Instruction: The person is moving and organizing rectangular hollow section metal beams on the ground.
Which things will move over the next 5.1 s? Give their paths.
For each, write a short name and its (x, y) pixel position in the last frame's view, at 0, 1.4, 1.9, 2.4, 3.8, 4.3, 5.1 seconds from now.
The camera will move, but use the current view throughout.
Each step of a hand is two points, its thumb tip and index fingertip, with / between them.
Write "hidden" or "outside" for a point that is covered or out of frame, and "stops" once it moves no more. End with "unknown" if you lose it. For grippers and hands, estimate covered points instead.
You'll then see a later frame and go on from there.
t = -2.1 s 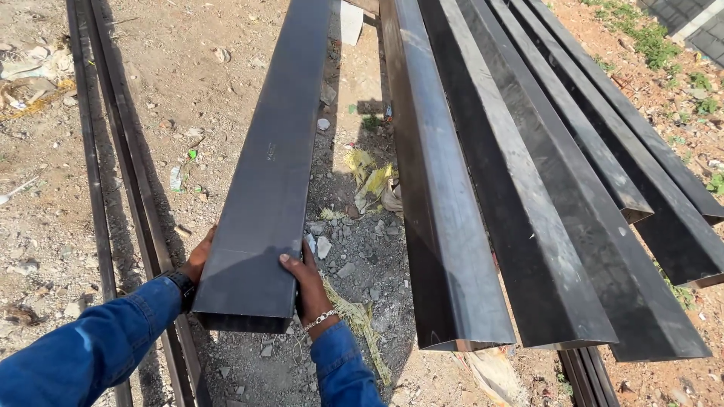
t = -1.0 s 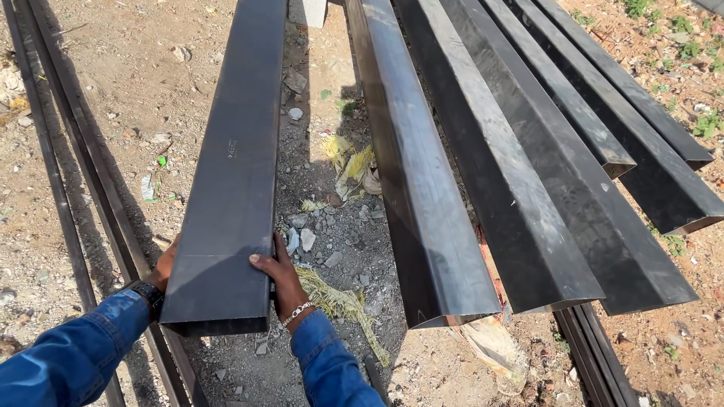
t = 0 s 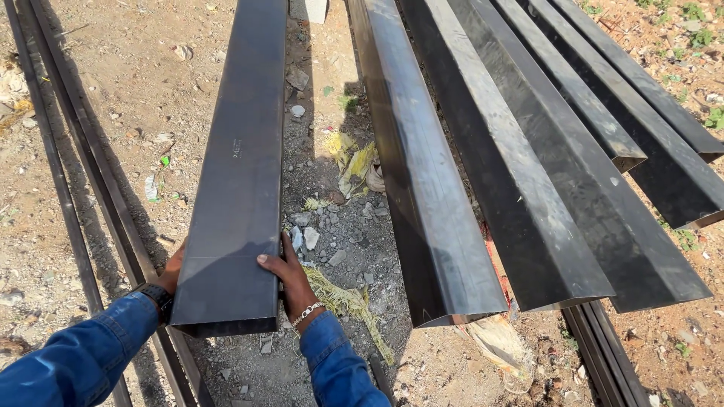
dark rectangular hollow steel beam: (241, 147) (246, 160) (257, 153) (203, 159) (227, 163) (287, 162) (286, 158)
left hand: (206, 249)/(211, 230) (201, 273)/(218, 285) (196, 250)/(210, 260) (143, 239)/(156, 246) (150, 259)/(155, 243) (281, 255)/(252, 216) (306, 271)/(294, 234)
right hand: (262, 259)/(284, 235) (297, 255)/(283, 258) (295, 257)/(279, 254) (244, 248)/(242, 243) (245, 303)/(257, 256) (317, 272)/(303, 266) (343, 234)/(339, 216)

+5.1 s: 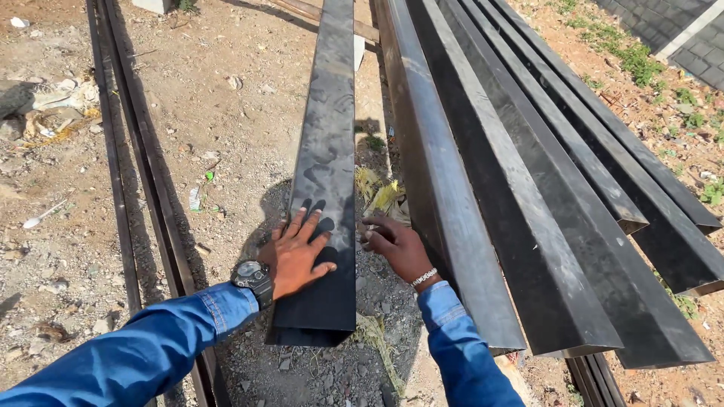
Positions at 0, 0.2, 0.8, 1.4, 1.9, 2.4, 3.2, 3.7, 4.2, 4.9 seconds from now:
dark rectangular hollow steel beam: (326, 164) (328, 163) (331, 167) (329, 167) (331, 184) (329, 185) (328, 165) stops
left hand: (332, 268)/(323, 234) (340, 276)/(338, 241) (347, 281)/(346, 256) (351, 281)/(352, 249) (350, 278)/(352, 247) (350, 276)/(351, 245) (351, 287)/(351, 253) (355, 284)/(357, 248) (351, 286)/(353, 255) (350, 289)/(356, 253)
right hand: (371, 236)/(368, 221) (372, 290)/(368, 277) (368, 329)/(361, 306) (364, 380)/(364, 338) (362, 391)/(344, 355) (365, 390)/(349, 354) (363, 392)/(348, 360) (369, 388)/(353, 353) (366, 390)/(351, 359) (365, 389)/(351, 360)

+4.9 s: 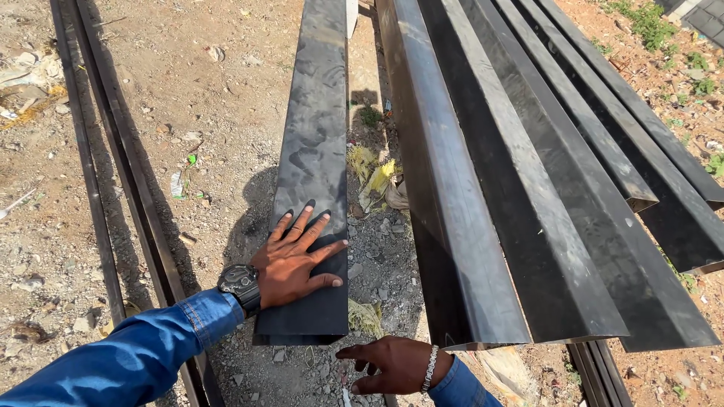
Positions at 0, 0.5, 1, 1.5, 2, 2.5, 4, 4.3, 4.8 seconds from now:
left hand: (337, 284)/(343, 245) (338, 287)/(343, 247) (344, 281)/(343, 241) (347, 284)/(355, 243) (352, 290)/(361, 258) (352, 294)/(360, 264) (343, 281)/(347, 247) (342, 283)/(347, 244) (343, 277)/(345, 241)

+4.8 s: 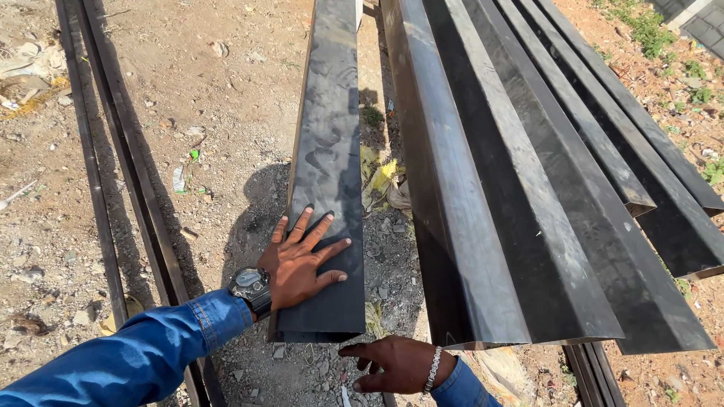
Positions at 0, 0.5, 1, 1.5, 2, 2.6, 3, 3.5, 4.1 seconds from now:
dark rectangular hollow steel beam: (327, 153) (327, 138) stops
left hand: (344, 276)/(346, 240) (336, 273)/(338, 237) (335, 278)/(337, 240) (334, 275)/(336, 240) (328, 271)/(334, 235) (325, 271)/(332, 237) (325, 272)/(332, 238) (331, 278)/(337, 233) (327, 271)/(331, 226)
right hand: (357, 384)/(342, 351) (350, 376)/(333, 342) (350, 385)/(333, 352) (352, 379)/(337, 348) (378, 324)/(380, 272) (366, 363)/(353, 315) (358, 350)/(351, 314) (378, 318)/(377, 265) (371, 314)/(378, 256)

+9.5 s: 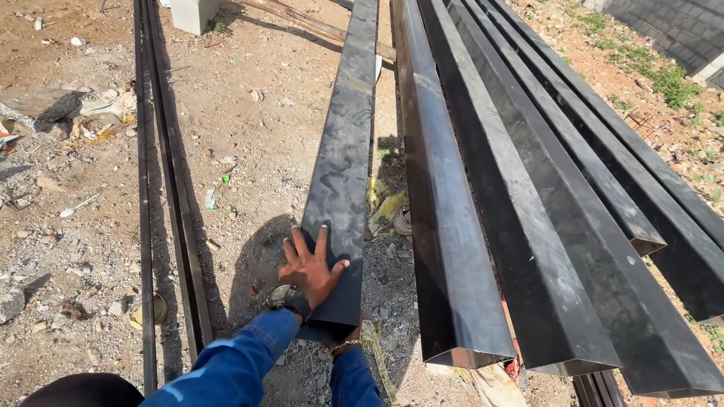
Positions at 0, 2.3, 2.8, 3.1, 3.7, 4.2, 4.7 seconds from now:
dark rectangular hollow steel beam: (343, 164) (342, 161) (347, 161) (347, 162) (348, 174) (338, 178) (348, 180)
left hand: (342, 260)/(313, 226) (342, 243)/(320, 215) (344, 241)/(313, 248) (344, 244)/(313, 248) (340, 244)/(307, 246) (321, 276)/(305, 273) (323, 287)/(302, 269)

